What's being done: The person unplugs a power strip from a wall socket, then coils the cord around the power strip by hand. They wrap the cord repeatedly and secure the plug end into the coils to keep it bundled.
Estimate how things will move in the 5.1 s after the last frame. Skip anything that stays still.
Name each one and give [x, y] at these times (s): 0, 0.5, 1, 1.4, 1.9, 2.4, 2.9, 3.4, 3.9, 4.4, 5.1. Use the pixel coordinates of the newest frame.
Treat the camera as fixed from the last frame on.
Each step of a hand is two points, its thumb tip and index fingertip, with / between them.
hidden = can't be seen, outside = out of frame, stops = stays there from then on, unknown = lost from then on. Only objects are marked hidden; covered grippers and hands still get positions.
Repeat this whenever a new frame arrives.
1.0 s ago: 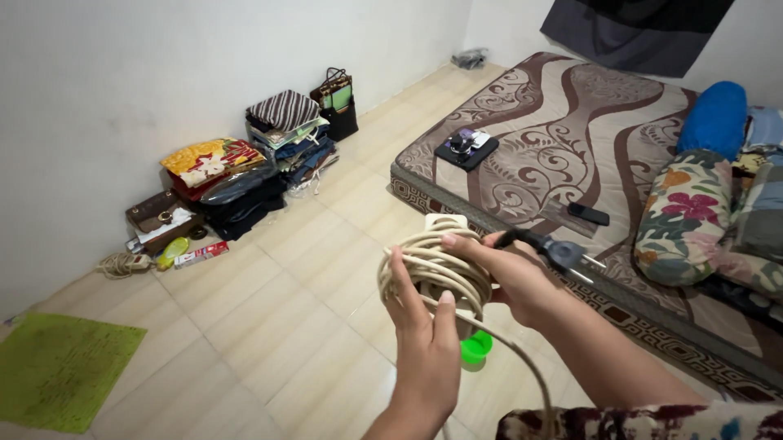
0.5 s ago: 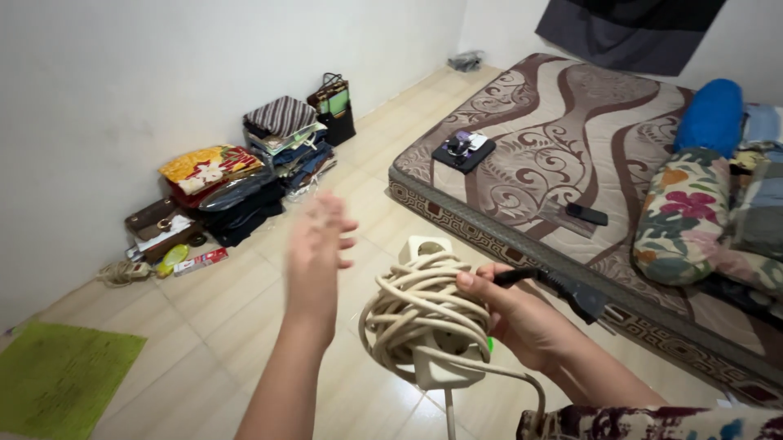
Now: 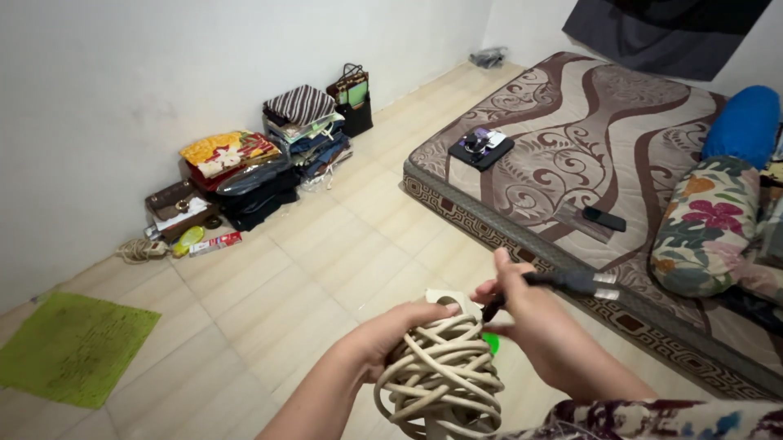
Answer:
white power strip with coiled cord and black plug: [445, 367] [440, 326] [422, 229] [413, 216] [412, 282] [427, 323] [449, 332] [432, 300] [435, 295] [443, 305] [457, 310]
left hand: [450, 304]/[459, 327] [439, 264]/[451, 288] [433, 168]/[440, 191] [431, 159]/[431, 169] [411, 217]/[417, 229] [418, 240]/[430, 264] [447, 251]/[441, 266] [437, 219]/[428, 234] [430, 209]/[437, 231] [438, 217]/[446, 241] [445, 229]/[459, 259]
right hand: [492, 263]/[486, 297] [505, 231]/[493, 213] [524, 161]/[502, 135] [478, 171]/[484, 163] [491, 211]/[490, 174] [469, 258]/[477, 254] [463, 276]/[473, 262] [481, 263]/[465, 224] [485, 235]/[470, 232] [466, 239]/[474, 242] [447, 235]/[470, 251]

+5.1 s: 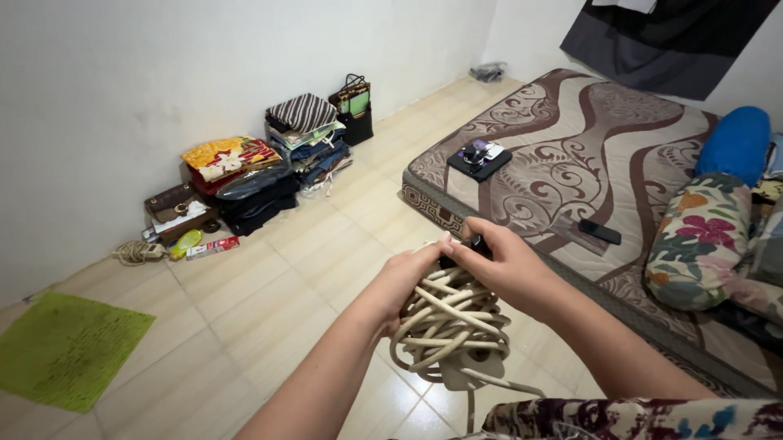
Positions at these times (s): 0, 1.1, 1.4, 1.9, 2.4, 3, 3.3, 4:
white power strip with coiled cord and black plug: [453, 318] [425, 282] [429, 288] [461, 352] [437, 338] [473, 299] [504, 255] [511, 146]
left hand: [443, 237]/[457, 267] [383, 216]/[417, 233] [389, 218]/[424, 240] [463, 262]/[473, 289] [426, 256]/[436, 282] [451, 222]/[476, 258] [459, 195]/[499, 225] [498, 119]/[501, 137]
right hand: [445, 243]/[467, 260] [518, 245]/[487, 269] [498, 250]/[474, 264] [467, 292]/[482, 290] [550, 236]/[515, 269] [511, 290]/[508, 262] [543, 229]/[512, 243] [538, 138]/[516, 146]

